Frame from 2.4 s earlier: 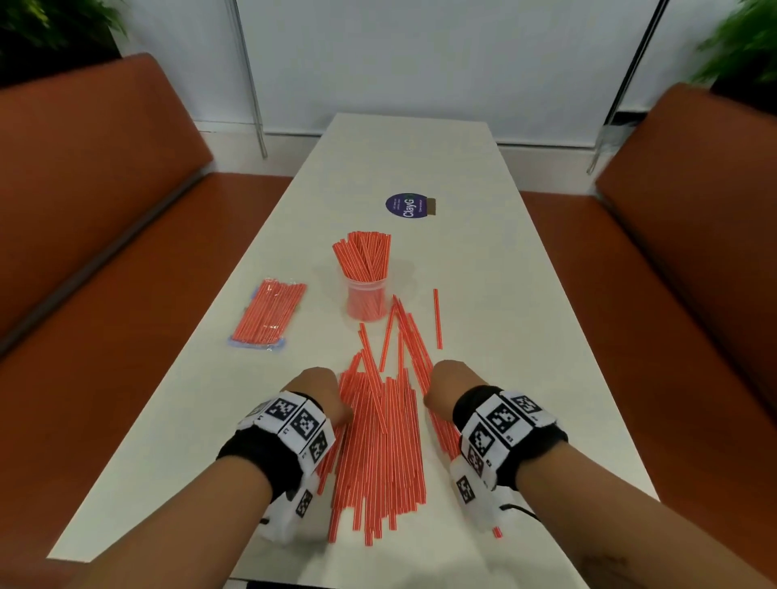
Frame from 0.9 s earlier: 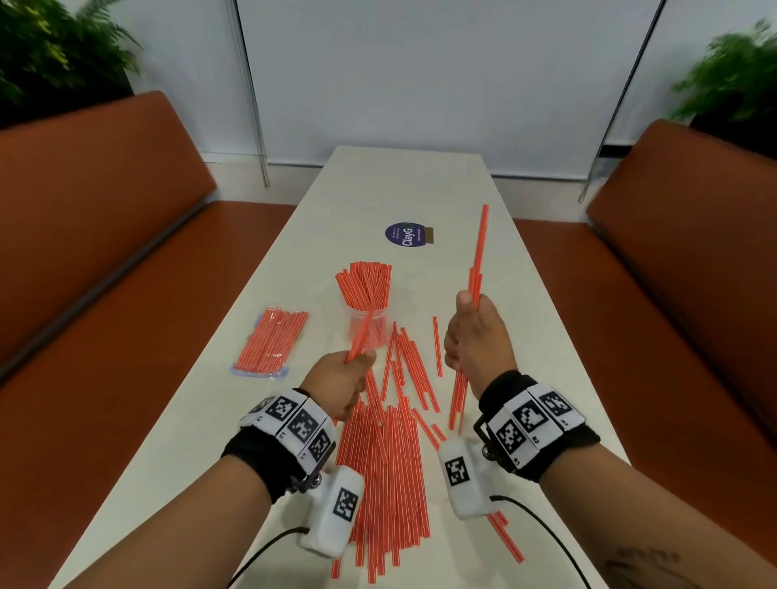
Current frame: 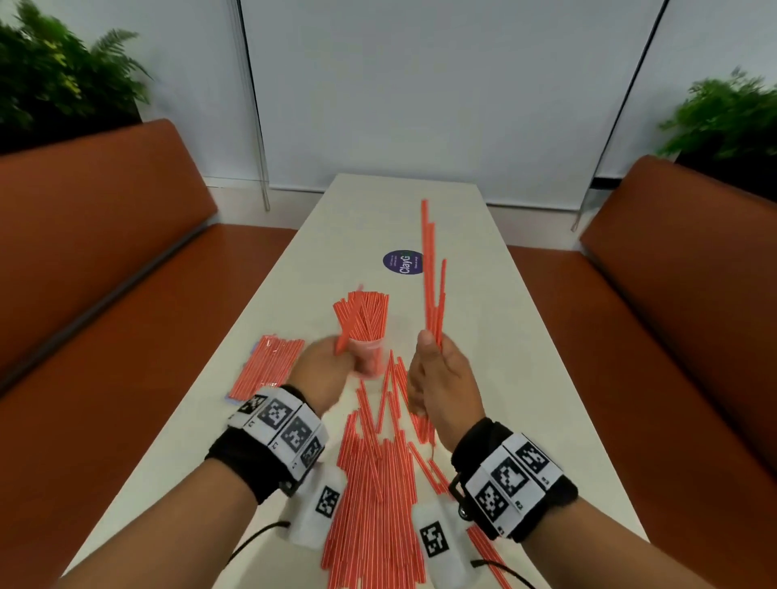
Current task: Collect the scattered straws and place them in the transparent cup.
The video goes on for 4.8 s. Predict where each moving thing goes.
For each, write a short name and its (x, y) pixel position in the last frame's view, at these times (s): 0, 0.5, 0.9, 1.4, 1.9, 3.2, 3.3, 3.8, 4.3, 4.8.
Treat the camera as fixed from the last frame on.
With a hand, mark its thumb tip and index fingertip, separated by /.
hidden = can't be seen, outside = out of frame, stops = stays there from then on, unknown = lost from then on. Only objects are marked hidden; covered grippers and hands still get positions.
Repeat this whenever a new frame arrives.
bunch of red straws: (345, 336) (375, 292) (355, 298) (371, 300) (400, 309) (348, 255) (356, 272) hidden hidden hidden
bunch of red straws: (432, 318) (423, 381) (430, 380) (426, 371) (422, 387) hidden hidden hidden hidden hidden
left hand: (358, 349)/(376, 360) (388, 295)/(390, 300) (370, 311)/(378, 306) (389, 301)/(402, 311) (414, 312)/(418, 310) (352, 255)/(356, 265) (359, 274)/(356, 284) (348, 282)/(350, 261) (361, 317)/(328, 290) (350, 311)/(343, 285)
right hand: (424, 329)/(422, 361) (408, 366)/(415, 393) (417, 364)/(421, 392) (405, 365)/(416, 395) (397, 368)/(407, 398) (424, 276)/(431, 265) (431, 291)/(438, 280) (361, 329)/(371, 286) (384, 316)/(403, 293) (381, 290)/(383, 294)

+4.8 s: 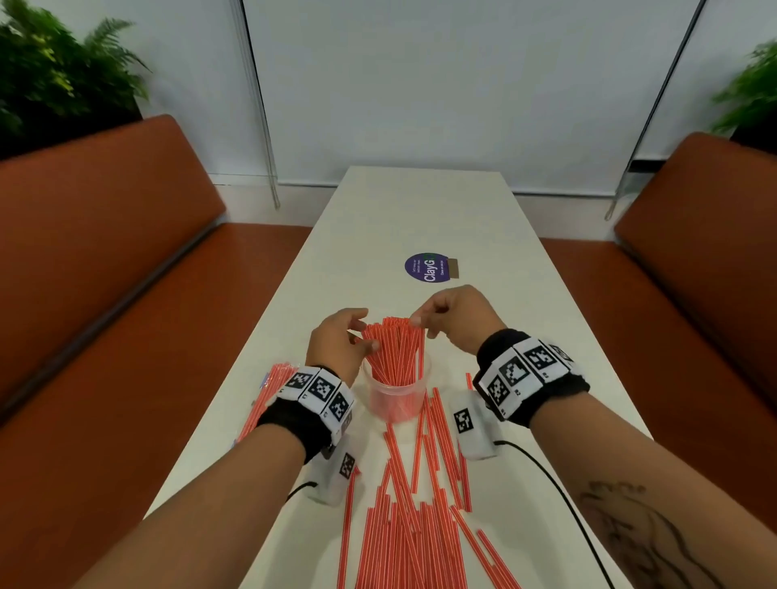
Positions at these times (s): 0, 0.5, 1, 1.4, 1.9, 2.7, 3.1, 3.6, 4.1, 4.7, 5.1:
bunch of red straws: hidden hidden hidden hidden (424, 519) (486, 468) (471, 473) (428, 473) (447, 515) (468, 511) (411, 497)
left hand: (375, 341)/(365, 309) (375, 347)/(355, 313) (376, 435)/(341, 432) (392, 517)/(369, 498) (400, 498)/(395, 488) (520, 506)/(512, 490) (499, 437)/(495, 486) (435, 421)/(446, 464) (460, 466)/(479, 501) (490, 457)/(526, 507) (418, 431)/(428, 468)
right hand: (411, 318)/(414, 321) (408, 347)/(416, 320) (465, 417)/(501, 409) (454, 475)/(450, 442) (425, 514)/(457, 510) (481, 411)/(487, 422) (546, 369)/(528, 387) (512, 536)/(553, 549) outside (482, 531)/(494, 554) (536, 572)/(574, 574)

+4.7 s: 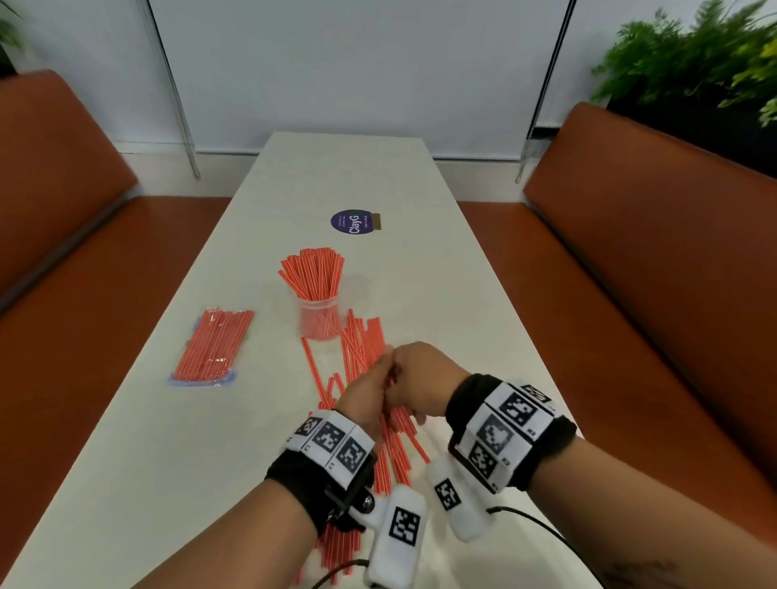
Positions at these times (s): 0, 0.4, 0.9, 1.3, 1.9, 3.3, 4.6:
bunch of red straws: (376, 383) (333, 385) (330, 388) (347, 360) (312, 339) (338, 289) (326, 272)
single red straw: (475, 472) (475, 472) (444, 443) (340, 385) hidden hidden hidden
left hand: (392, 343)/(420, 374) (337, 336)/(346, 361) (331, 336)/(339, 371) (350, 323)/(376, 344) (299, 290)/(322, 335) (313, 281)/(297, 266) (315, 274)/(307, 243)
right hand: (387, 396)/(394, 406) (431, 423)/(456, 416) (430, 417)/(448, 434) (352, 347)/(346, 349) (349, 436)/(336, 397) (361, 305)/(373, 320) (348, 262)/(343, 235)

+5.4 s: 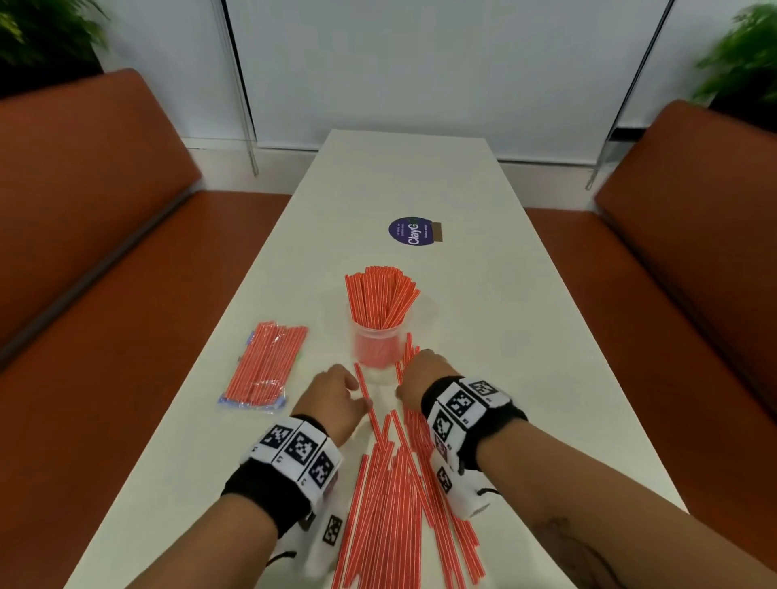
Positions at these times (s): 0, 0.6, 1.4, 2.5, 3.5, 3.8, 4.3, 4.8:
bunch of red straws: (412, 383) (449, 395) (493, 336) (404, 369) (368, 373) (335, 388) (326, 410) (297, 431)
single red straw: hidden (437, 416) (437, 416) (437, 416) (437, 416) (424, 415) (343, 422) hidden
single red straw: (367, 401) (367, 401) (367, 401) (367, 401) (367, 401) (367, 401) (367, 401) (343, 390)
left hand: (368, 394)/(355, 382) (413, 413)/(395, 397) (498, 381)/(503, 399) (406, 331)/(427, 353) (347, 308)/(372, 346) (333, 331)/(338, 374) (329, 368)/(339, 395) (308, 371)/(309, 403)
right hand: (402, 386)/(417, 377) (439, 376)/(438, 380) (486, 332)/(474, 335) (418, 393)/(428, 360) (432, 395)/(435, 389) (452, 421)/(450, 410) (368, 399)/(385, 428) (364, 407)/(380, 422)

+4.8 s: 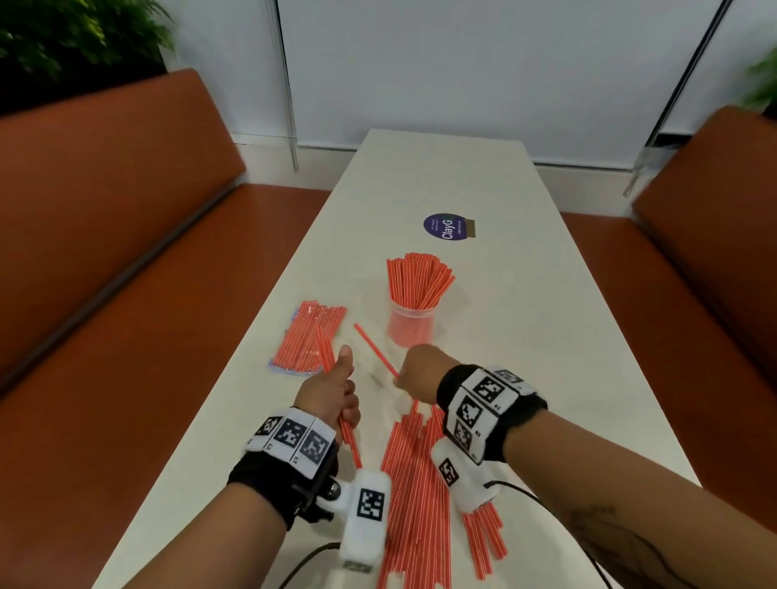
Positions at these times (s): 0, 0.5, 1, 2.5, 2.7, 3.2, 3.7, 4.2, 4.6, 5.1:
bunch of red straws: (338, 395) (394, 394) (400, 412) (447, 376) (451, 382) (419, 368) (424, 357) (449, 263) (415, 278) hidden
small bunch of red straws: (480, 516) (477, 493) (478, 458) hidden hidden hidden hidden hidden hidden hidden
left hand: (351, 340)/(351, 369) (398, 356)/(404, 363) (420, 375)/(423, 386) (410, 287)/(445, 313) (453, 316)/(454, 322) (377, 327)/(384, 322) (372, 316)/(375, 311) (383, 257)/(374, 245) (404, 293)/(394, 272) (397, 327)/(385, 318)
right hand: (399, 379)/(413, 392) (454, 455)/(495, 453) (470, 441)/(489, 449) (423, 393)/(460, 420) (423, 391)/(454, 415) (441, 369)/(444, 351) (477, 351)/(451, 343) (472, 261)/(467, 259) (420, 287)/(420, 287) (458, 336)/(479, 331)

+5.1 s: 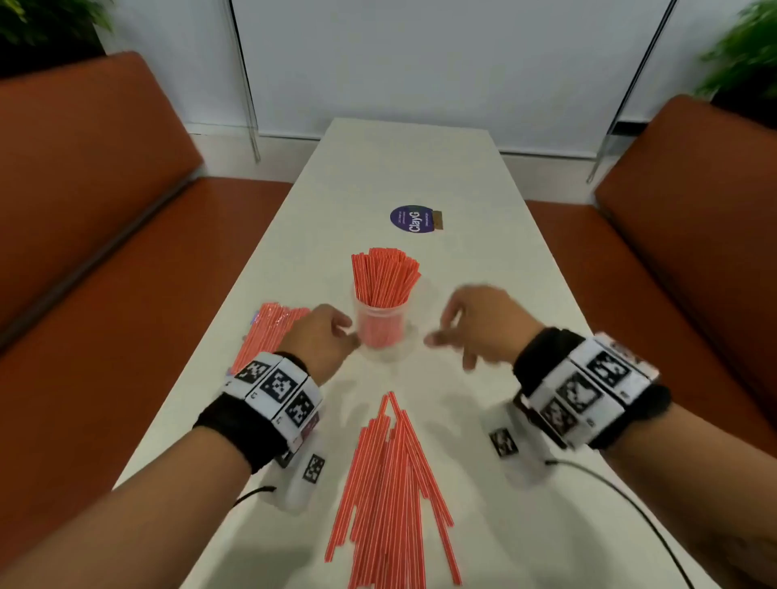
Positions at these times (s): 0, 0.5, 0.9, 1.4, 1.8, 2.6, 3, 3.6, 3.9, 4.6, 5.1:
bunch of red straws: (368, 486) (375, 514) (375, 459) (370, 435) (364, 397) (325, 203) (350, 215) hidden hidden hidden hidden
bunch of red straws: (404, 492) (410, 513) (415, 461) (428, 447) (448, 411) (462, 226) (423, 220) hidden hidden hidden hidden
left hand: (361, 328)/(348, 319) (384, 500)/(363, 477) (377, 451)/(369, 449) (375, 424)/(368, 425) (380, 382)/(379, 411) (350, 192)/(357, 223) (368, 212)/(375, 235) (391, 249)/(369, 236) (374, 250)/(366, 227) (378, 274)/(376, 253) (377, 278)/(368, 232)
right hand: (422, 337)/(444, 330) (405, 485)/(422, 492) (406, 444)/(427, 459) (423, 438)/(421, 439) (433, 394)/(428, 391) (444, 194)/(440, 238) (399, 211)/(399, 251) (403, 233)/(391, 222) (394, 263)/(395, 230) (377, 284)/(377, 241) (392, 280)/(382, 237)

